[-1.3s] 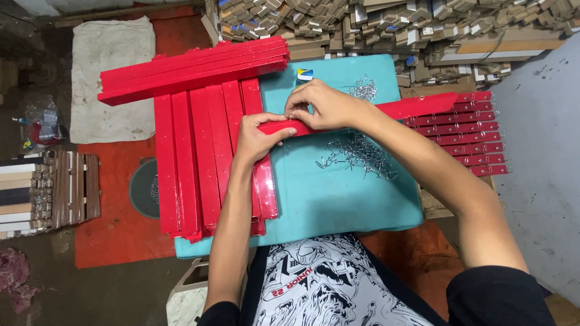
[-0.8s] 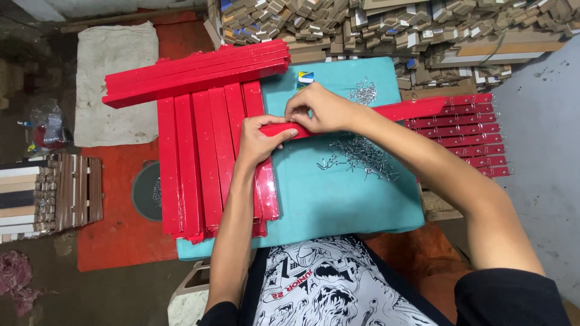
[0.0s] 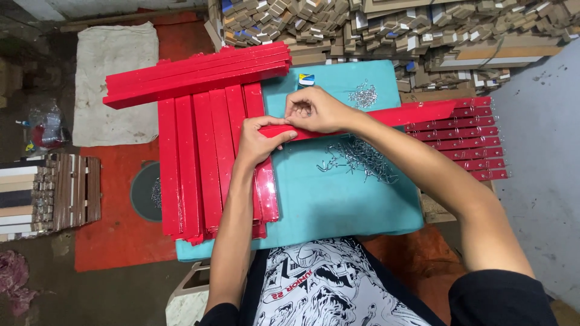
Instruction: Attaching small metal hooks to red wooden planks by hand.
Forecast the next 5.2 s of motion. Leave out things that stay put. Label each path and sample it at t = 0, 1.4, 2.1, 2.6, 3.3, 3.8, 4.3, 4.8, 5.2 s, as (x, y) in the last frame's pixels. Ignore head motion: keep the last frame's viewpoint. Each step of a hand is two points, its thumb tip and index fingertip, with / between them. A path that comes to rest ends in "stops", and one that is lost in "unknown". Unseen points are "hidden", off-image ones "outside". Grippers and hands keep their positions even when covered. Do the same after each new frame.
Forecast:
right hand: (288, 122)/(287, 121) (287, 127)/(289, 126) (294, 117)/(292, 118) (291, 120)/(300, 124) (293, 120)/(295, 122) (292, 116)/(301, 116) (287, 118)/(297, 123) (290, 117)/(285, 121) (293, 123)/(296, 122)

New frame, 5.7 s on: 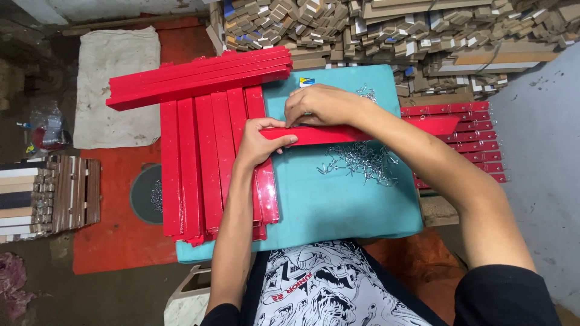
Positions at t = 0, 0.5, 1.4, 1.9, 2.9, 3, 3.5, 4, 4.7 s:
red wooden plank: (359, 131) (358, 137) (358, 130) (358, 131) (357, 133) (357, 130) (352, 131) (357, 143) (357, 141)

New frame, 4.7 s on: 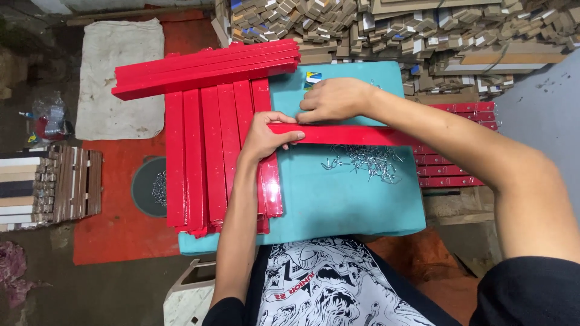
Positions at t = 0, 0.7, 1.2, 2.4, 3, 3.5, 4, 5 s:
right hand: (310, 114)/(304, 116) (309, 112)/(303, 117) (292, 115)/(304, 121) (297, 117)/(301, 127) (305, 114)/(304, 115) (293, 117)/(310, 121) (303, 114)/(303, 114) (303, 117)/(301, 116)

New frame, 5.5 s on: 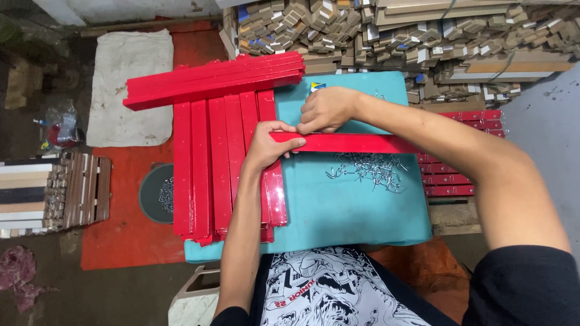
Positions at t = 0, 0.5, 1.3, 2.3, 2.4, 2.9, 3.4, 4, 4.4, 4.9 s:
red wooden plank: (369, 143) (368, 136) (362, 132) (365, 137) (362, 136) (366, 136) (364, 144) (365, 133) (364, 136) (368, 155)
right hand: (313, 132)/(304, 130) (303, 120)/(313, 124) (299, 128)/(303, 129) (301, 127)/(312, 134) (295, 125)/(313, 133) (316, 122)/(306, 123) (312, 130)/(306, 129) (295, 126)/(314, 131) (305, 120)/(304, 120) (308, 134)/(311, 130)

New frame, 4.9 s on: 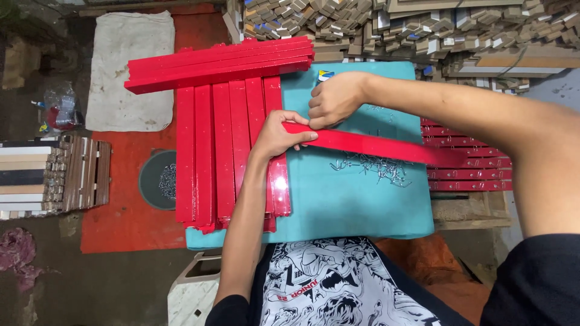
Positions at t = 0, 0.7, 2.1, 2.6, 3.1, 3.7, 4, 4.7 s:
red wooden plank: (379, 147) (376, 121) (373, 121) (377, 135) (376, 127) (376, 131) (377, 147) (377, 144)
left hand: (316, 137)/(311, 125) (313, 126)/(306, 114) (310, 125)/(302, 115) (312, 131)/(306, 120) (312, 128)/(306, 116) (312, 129)/(306, 118) (314, 137)/(309, 124) (315, 136)/(311, 127)
right hand: (317, 124)/(320, 119) (308, 108)/(322, 111) (312, 112)/(312, 111) (316, 121)/(315, 120) (305, 117)/(324, 121) (316, 119)/(314, 115) (318, 125)/(319, 121) (314, 128)/(322, 123)

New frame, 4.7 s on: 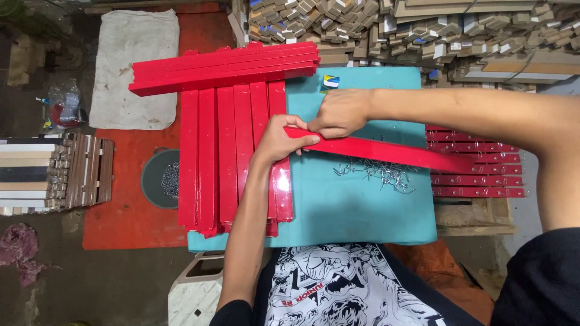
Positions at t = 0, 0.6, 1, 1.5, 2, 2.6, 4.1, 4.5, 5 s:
red wooden plank: (381, 151) (382, 134) (381, 133) (381, 127) (368, 123) (339, 138) (324, 132) stops
small metal hook: hidden hidden hidden hidden hidden hidden (391, 143) (404, 139) (409, 140)
left hand: (318, 142)/(314, 132) (317, 134)/(311, 122) (317, 133)/(311, 121) (315, 130)/(311, 121) (305, 132)/(298, 115) (355, 150)/(368, 128) (344, 138)/(350, 122) stops
right hand: (317, 134)/(325, 128) (314, 118)/(330, 125) (321, 114)/(329, 122) (443, 82)/(438, 80) (466, 110)/(457, 106) (433, 128)/(423, 123) (388, 145)/(390, 139) (405, 143)/(417, 133) (407, 144)/(409, 142)

